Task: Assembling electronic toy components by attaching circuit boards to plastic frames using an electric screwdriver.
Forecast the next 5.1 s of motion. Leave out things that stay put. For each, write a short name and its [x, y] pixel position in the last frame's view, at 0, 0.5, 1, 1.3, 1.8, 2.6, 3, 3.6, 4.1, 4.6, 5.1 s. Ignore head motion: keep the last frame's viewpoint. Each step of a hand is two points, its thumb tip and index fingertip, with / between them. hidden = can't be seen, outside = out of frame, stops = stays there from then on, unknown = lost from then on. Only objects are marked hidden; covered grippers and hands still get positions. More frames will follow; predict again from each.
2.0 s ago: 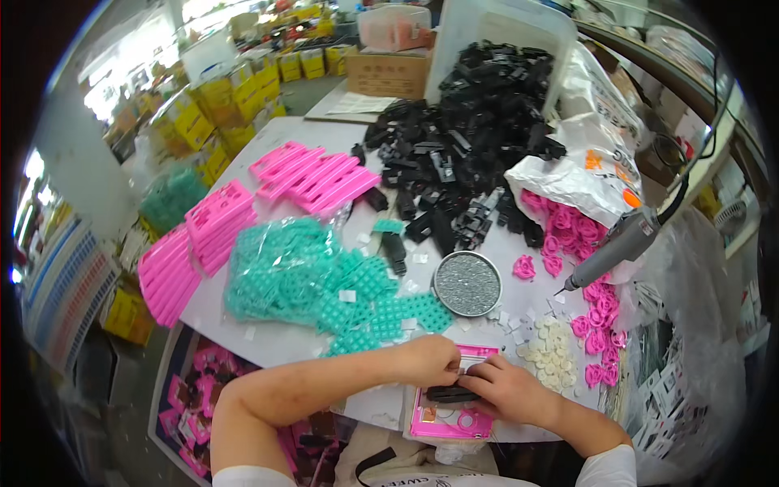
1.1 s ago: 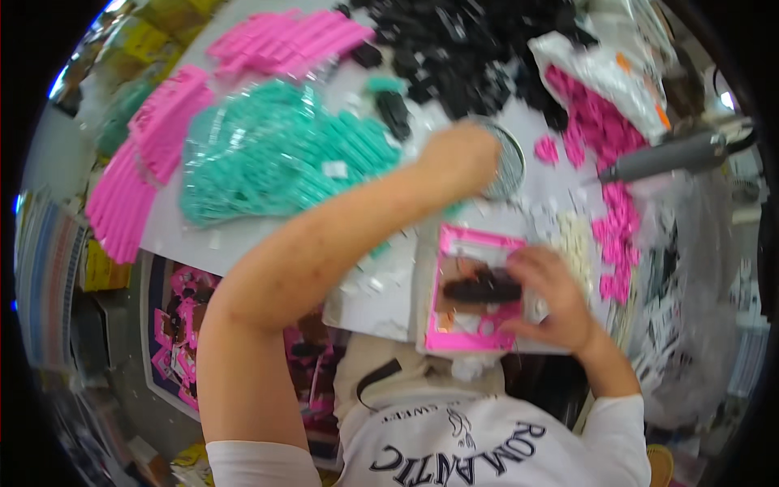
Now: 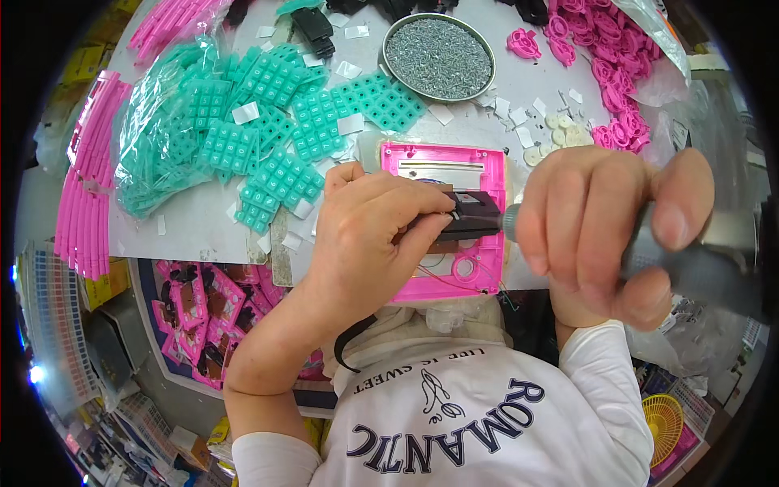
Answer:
grey electric screwdriver: [663, 250] [644, 253] [607, 236] [591, 251] [578, 264] [638, 191] [659, 207] [658, 158] [662, 171] [665, 183] [668, 194]
black plastic mechanism: [463, 215] [457, 217] [459, 220] [463, 222] [475, 226] [477, 236] [482, 223] [471, 231] [453, 230] [445, 239] [450, 246]
left hand: [438, 221]/[440, 214] [443, 225]/[435, 205] [429, 248]/[421, 214] [437, 250]/[422, 217] [441, 256]/[425, 227] [436, 261]/[421, 231] [462, 210]/[458, 201] [435, 265]/[438, 224] [436, 185]/[445, 176] [417, 205]/[424, 198] [422, 212]/[427, 205]
right hand: [646, 309]/[674, 219] [601, 313]/[629, 212] [544, 289]/[562, 199] [520, 293]/[542, 215] [484, 312]/[515, 231] [628, 248]/[622, 125] [654, 271]/[661, 155] [637, 159]/[656, 77] [479, 244]/[477, 195] [472, 255]/[470, 205] [469, 260]/[468, 213]

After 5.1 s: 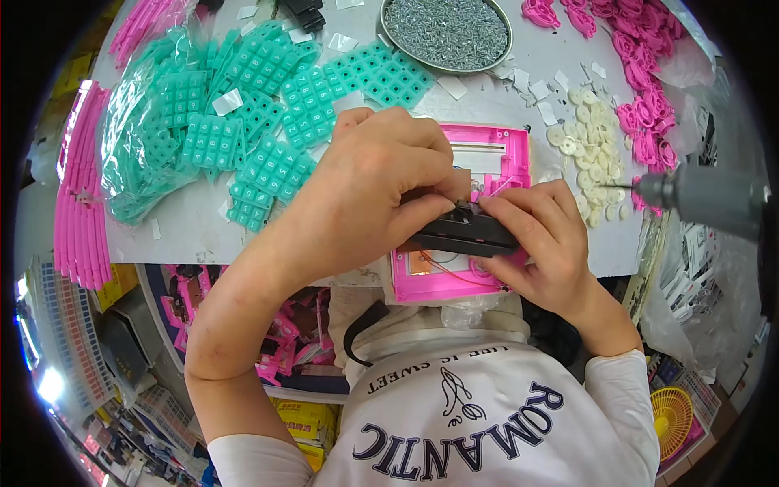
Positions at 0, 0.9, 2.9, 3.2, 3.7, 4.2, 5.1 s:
grey electric screwdriver: [712, 198] hidden hidden [675, 270] [675, 302] [653, 322] hidden
black plastic mechanism: [465, 231] [452, 233] [449, 239] [429, 238] [419, 239] [415, 246] [458, 157]
left hand: [435, 202]/[441, 195] [420, 211]/[432, 204] [430, 255]/[420, 223] [438, 263]/[425, 229] [440, 264]/[426, 228] [433, 264]/[426, 234] [434, 229]/[421, 168]

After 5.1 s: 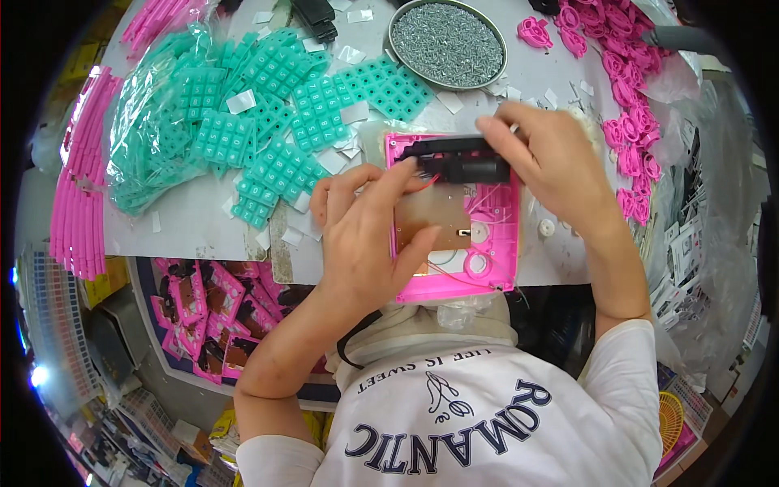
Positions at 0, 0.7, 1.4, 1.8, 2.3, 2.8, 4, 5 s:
grey electric screwdriver: [688, 39] [688, 39] [662, 92] [699, 180] [697, 172] [647, 107] [671, 44] [671, 44]
pink frame with circuit board: [453, 219] [460, 225] [473, 215] [473, 215] [494, 213] [484, 221] hidden hidden
black plastic mechanism: [456, 161] [450, 158] [463, 151] [463, 151] [496, 148] [483, 149] hidden hidden
left hand: [428, 233]/[419, 174] [429, 229]/[425, 163] [451, 51]/[440, 48] [486, 160]/[486, 161] [476, 170]/[472, 151] [466, 173]/[463, 145] [470, 292]/[481, 242] [163, 6]/[151, 15]
right hand: [483, 136]/[501, 135] [484, 167]/[460, 138] [692, 90]/outside [700, 184]/[702, 77] [667, 163]/[666, 80] [492, 103]/[516, 80] [485, 221]/[484, 202] [492, 254]/[490, 228]

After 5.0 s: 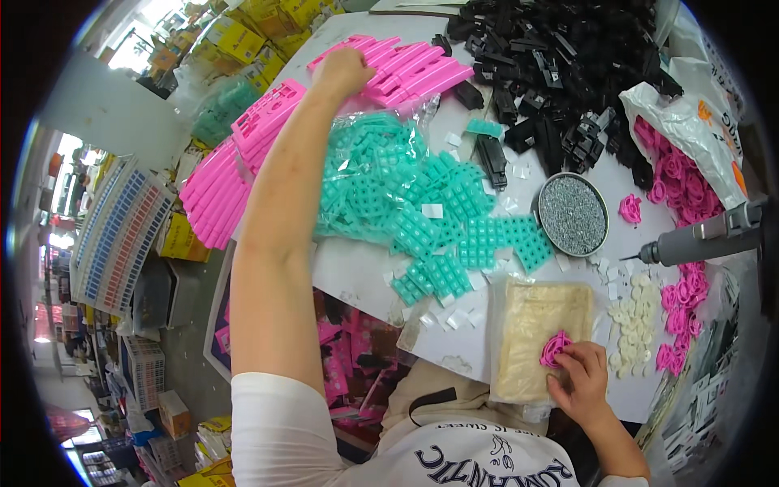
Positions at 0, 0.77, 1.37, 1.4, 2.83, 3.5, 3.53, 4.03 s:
pink plastic frame: [341, 57] [363, 42] [240, 49] [228, 72] [602, 248] [597, 321] [596, 320] [583, 310]
white printed face panel: hidden hidden hidden hidden [584, 295] [547, 330] [547, 330] [557, 346]
left hand: [374, 69]/[360, 68] [378, 48]/[350, 38] [292, 88]/[265, 52] [293, 90]/[265, 55] [512, 296]/[535, 281] [543, 338]/[491, 239] [547, 338]/[492, 233] [541, 339]/[518, 259]
right hand: [554, 379]/[561, 358] [556, 378]/[563, 359] [551, 376]/[558, 358] [548, 375]/[555, 358] [540, 373]/[565, 343] [614, 329]/[604, 304] [619, 325]/[604, 301] [610, 330]/[591, 307]

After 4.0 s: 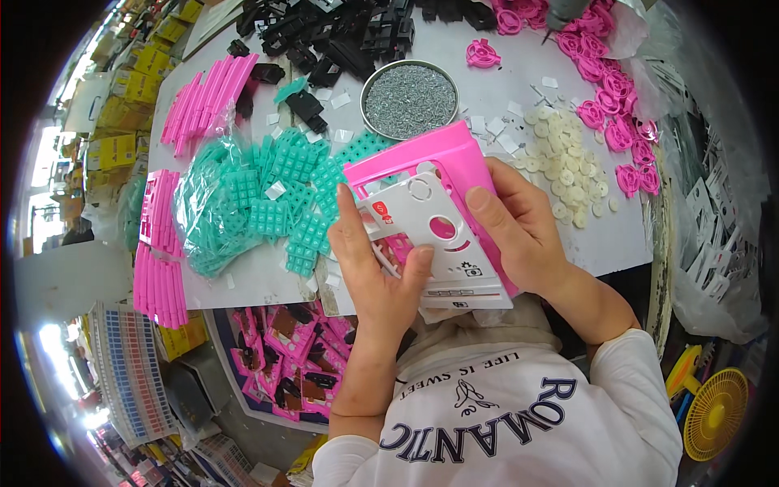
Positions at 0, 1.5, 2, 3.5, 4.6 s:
pink plastic frame: [438, 189] [397, 197] [411, 202] [441, 239] [437, 231]
white printed face panel: [432, 243] [388, 219] [412, 219] [426, 204] [426, 202]
left hand: [429, 242]/[337, 188] [301, 227]/[328, 222] [346, 232]/[366, 234] [425, 319]/[428, 289] [486, 310]/[466, 314]
right hand: [469, 194]/[441, 181] [475, 270]/[458, 214] [491, 277]/[481, 231] [506, 252]/[478, 208] [484, 302]/[486, 282]

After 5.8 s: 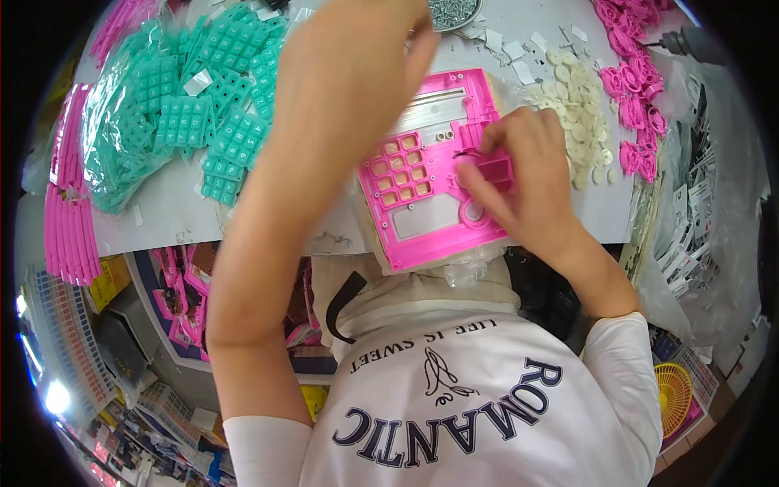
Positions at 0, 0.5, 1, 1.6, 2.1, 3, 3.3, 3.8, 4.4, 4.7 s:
grey electric screwdriver: hidden [681, 55] [696, 210] [656, 193] [701, 169] hidden hidden hidden hidden hidden
pink plastic frame: [435, 173] [445, 166] [445, 166] [437, 140] [432, 156] [429, 188] stops
white printed face panel: [432, 112] [419, 113] [419, 113] [417, 111] [416, 114] stops
teal rubber keypad: [240, 139] [240, 139] [240, 139] [240, 139] [240, 139] [353, 128] [358, 116] [407, 181] [384, 193] [384, 193]
teal rubber keypad: [277, 81] [277, 81] [277, 81] [277, 81] [277, 81] [327, 177] [331, 176] [263, 84] [269, 64] [269, 64]
left hand: [427, 55]/[418, 29] [439, 9]/[432, 6] [461, 189]/[466, 182] [456, 216]/[457, 199] [430, 199]/[434, 175] [279, 134]/[283, 128] [339, 160]/[333, 149] [284, 135]/[250, 93] [305, 116]/[290, 77] outside

